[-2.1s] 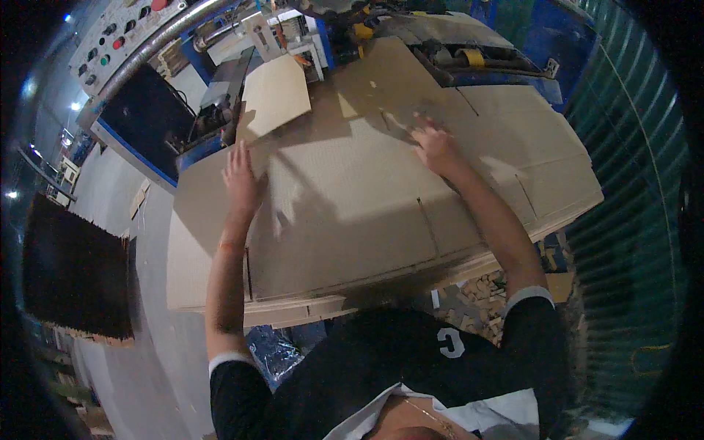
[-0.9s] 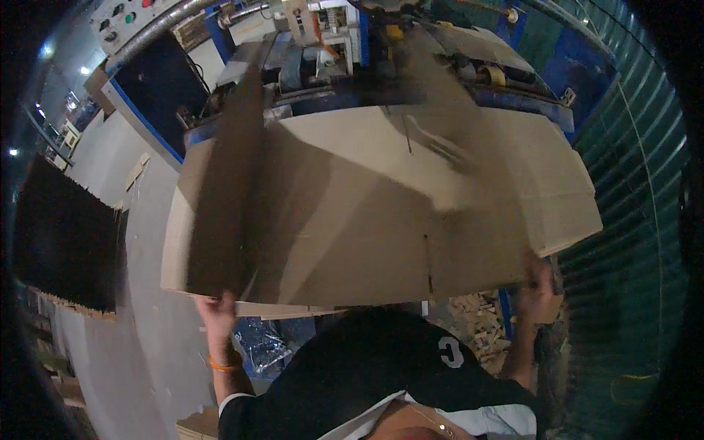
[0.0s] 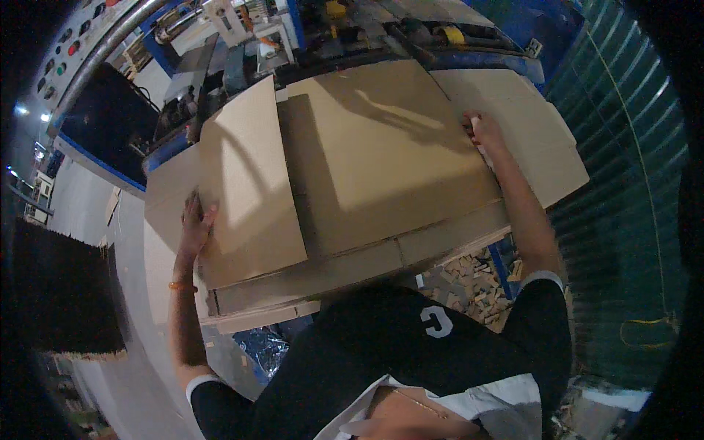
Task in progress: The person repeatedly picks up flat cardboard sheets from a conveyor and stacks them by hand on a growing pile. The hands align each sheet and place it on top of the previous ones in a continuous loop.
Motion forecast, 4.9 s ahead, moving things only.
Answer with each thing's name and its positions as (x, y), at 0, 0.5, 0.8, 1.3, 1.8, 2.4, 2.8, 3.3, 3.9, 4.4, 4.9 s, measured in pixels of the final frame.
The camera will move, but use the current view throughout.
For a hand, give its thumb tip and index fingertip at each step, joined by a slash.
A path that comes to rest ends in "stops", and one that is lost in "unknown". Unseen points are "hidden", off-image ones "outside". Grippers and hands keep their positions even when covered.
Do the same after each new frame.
flat cardboard box blank: (347, 170) (332, 167) (329, 161) (315, 127) (316, 50) hidden hidden hidden hidden hidden hidden
flat cardboard box blank: (530, 137) (530, 137) (530, 137) (530, 137) (530, 137) (343, 184) (326, 202) (324, 167) (307, 78) hidden hidden
flat cardboard box blank: hidden hidden hidden hidden hidden hidden (507, 134) (507, 134) (507, 134) (332, 187) (350, 197)
left hand: (215, 208)/(202, 190) (221, 203)/(199, 187) (238, 225)/(205, 191) (243, 210)/(230, 175) (149, 255)/(133, 251) (144, 304)/(147, 292) (212, 295)/(198, 279) (240, 260)/(245, 228) (210, 191)/(176, 173) (136, 290)/(124, 301) (143, 288)/(145, 278)
right hand: (471, 115)/(470, 119) (455, 111)/(460, 113) (458, 146)/(465, 116) (429, 170)/(428, 128) (511, 161)/(536, 148) (564, 162)/(568, 158) (473, 251)/(474, 241) (429, 223)/(418, 194) (439, 139)/(444, 110) (524, 162)/(538, 156) (563, 165)/(568, 158)

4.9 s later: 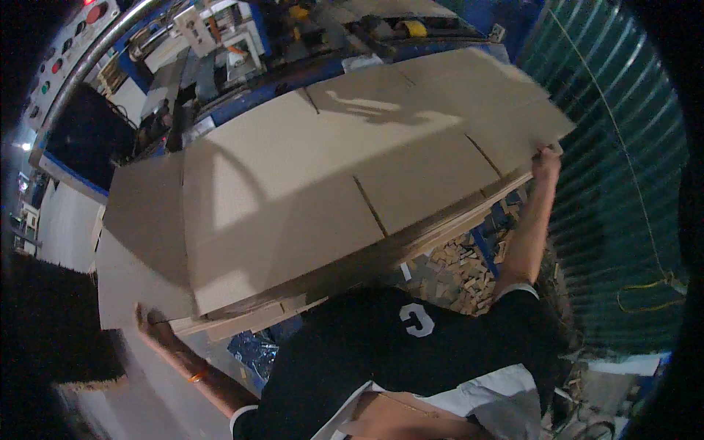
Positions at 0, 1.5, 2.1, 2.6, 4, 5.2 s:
flat cardboard box blank: (324, 181) (268, 108) (207, 68) hidden hidden hidden
flat cardboard box blank: hidden (319, 196) (295, 186) (305, 191) (265, 87) hidden
flat cardboard box blank: hidden hidden hidden hidden (317, 190) (294, 170)
left hand: (134, 305)/(136, 294) (197, 203)/(162, 192) (113, 311)/(97, 318) (142, 311)/(141, 306) (207, 174)/(183, 150) (116, 295)/(115, 287)
right hand: (541, 141)/(546, 133) (413, 135)/(415, 114) (503, 162)/(519, 154) (542, 156)/(553, 144) (389, 131)/(390, 105) (527, 121)/(540, 115)

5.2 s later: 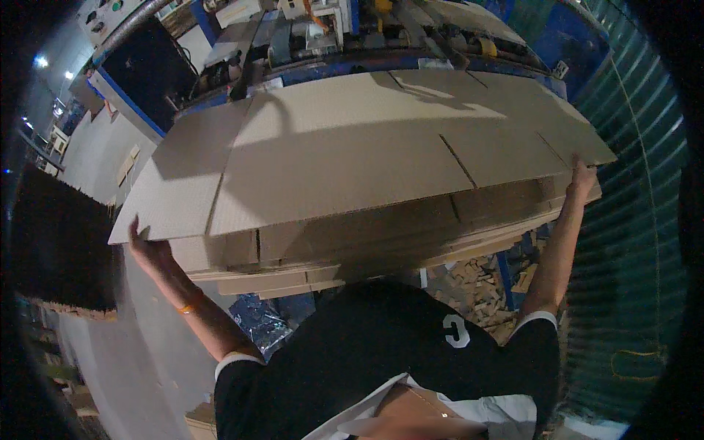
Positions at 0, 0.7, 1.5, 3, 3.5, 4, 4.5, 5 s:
flat cardboard box blank: (363, 137) (369, 164) (350, 61) hidden hidden hidden hidden hidden
flat cardboard box blank: (368, 229) (368, 229) (368, 229) (374, 165) (361, 103) (388, 31) hidden hidden
flat cardboard box blank: hidden hidden hidden (377, 207) (377, 207) (377, 207) (378, 194) (381, 171)
left hand: (135, 222)/(136, 215) (284, 252)/(304, 220) (246, 138)/(226, 108) (284, 250)/(300, 223) (273, 171)/(284, 145) (224, 163)/(198, 145) (175, 253)/(170, 257) (119, 263)/(117, 249)
right hand: (576, 152)/(587, 151) (491, 244)/(480, 233) (487, 129)/(501, 116) (472, 248)/(460, 235) (464, 162)/(458, 147) (493, 163)/(491, 138) (554, 208)/(571, 199) (583, 183)/(592, 183)

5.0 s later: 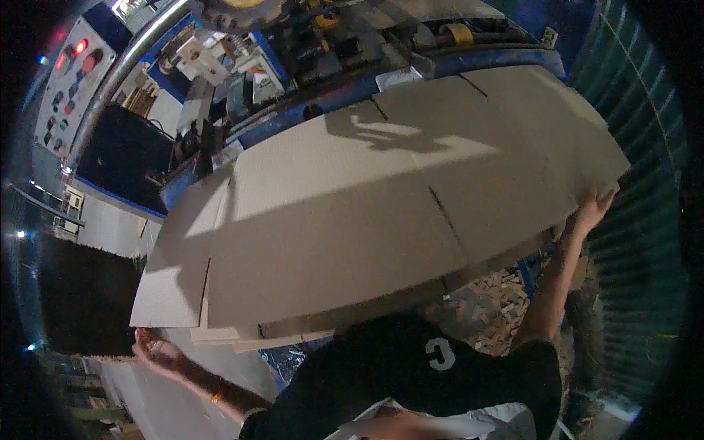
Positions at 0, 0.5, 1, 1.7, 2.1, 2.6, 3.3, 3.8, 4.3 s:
flat cardboard box blank: (368, 203) (356, 220) (356, 204) (355, 201) (346, 193) (315, 170) (276, 81) hidden hidden
flat cardboard box blank: hidden (555, 146) (555, 146) (555, 146) (555, 146) (555, 146) (353, 216) (349, 207) (368, 219)
left hand: (137, 339)/(133, 327) (209, 330)/(197, 318) (264, 315)/(274, 289) (227, 243)/(213, 227) (268, 279)/(240, 239) (248, 261)/(228, 229) (182, 313)/(173, 324) (155, 341)/(147, 336) (190, 324)/(188, 318)
right hand: (593, 183)/(604, 179) (515, 290)/(515, 270) (478, 274)/(463, 257) (480, 139)/(486, 139) (472, 199)/(471, 160) (444, 221)/(432, 176) (553, 201)/(576, 191) (592, 187)/(597, 178) (581, 260)/(594, 239)

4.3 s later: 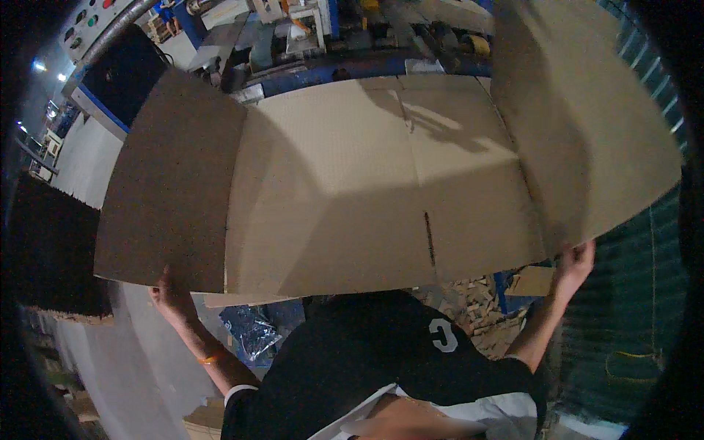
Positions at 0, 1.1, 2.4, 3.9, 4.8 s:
flat cardboard box blank: (368, 187) (330, 93) hidden hidden hidden
flat cardboard box blank: hidden (357, 193) (427, 166) (328, 162) (347, 181)
left hand: (168, 270)/(166, 263) (244, 142)/(255, 115) (166, 271)/(163, 273) (129, 282)/(127, 274) (252, 267)/(262, 243)
right hand: (565, 242)/(577, 225) (436, 126)/(423, 109) (595, 215)/(583, 204) (587, 177)/(575, 170) (431, 258)/(410, 249)

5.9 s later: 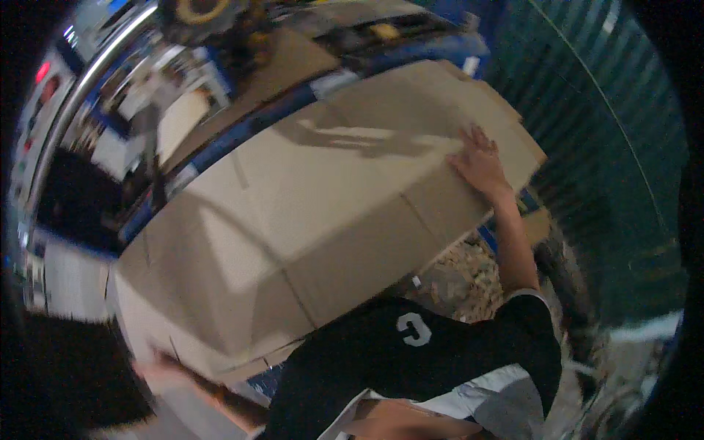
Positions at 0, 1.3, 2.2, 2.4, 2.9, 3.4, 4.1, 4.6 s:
flat cardboard box blank: (319, 214) (221, 334) (263, 209) (255, 174) (246, 103) hidden hidden hidden
flat cardboard box blank: hidden hidden (314, 299) (314, 299) (314, 299) (270, 242) (295, 232) (275, 190)
left hand: (156, 319)/(132, 321) (176, 389)/(165, 380) (226, 314)/(215, 282) (207, 263)/(191, 237) (149, 285)/(124, 296) (160, 354)/(154, 363) (246, 335)/(243, 315) (231, 297)/(225, 266)
right hand: (453, 159)/(466, 130) (515, 224)/(543, 182) (347, 250)/(328, 212) (324, 217)/(308, 182) (400, 150)/(395, 134) (518, 146)/(533, 139) (410, 276)/(388, 276) (381, 223)/(360, 184)

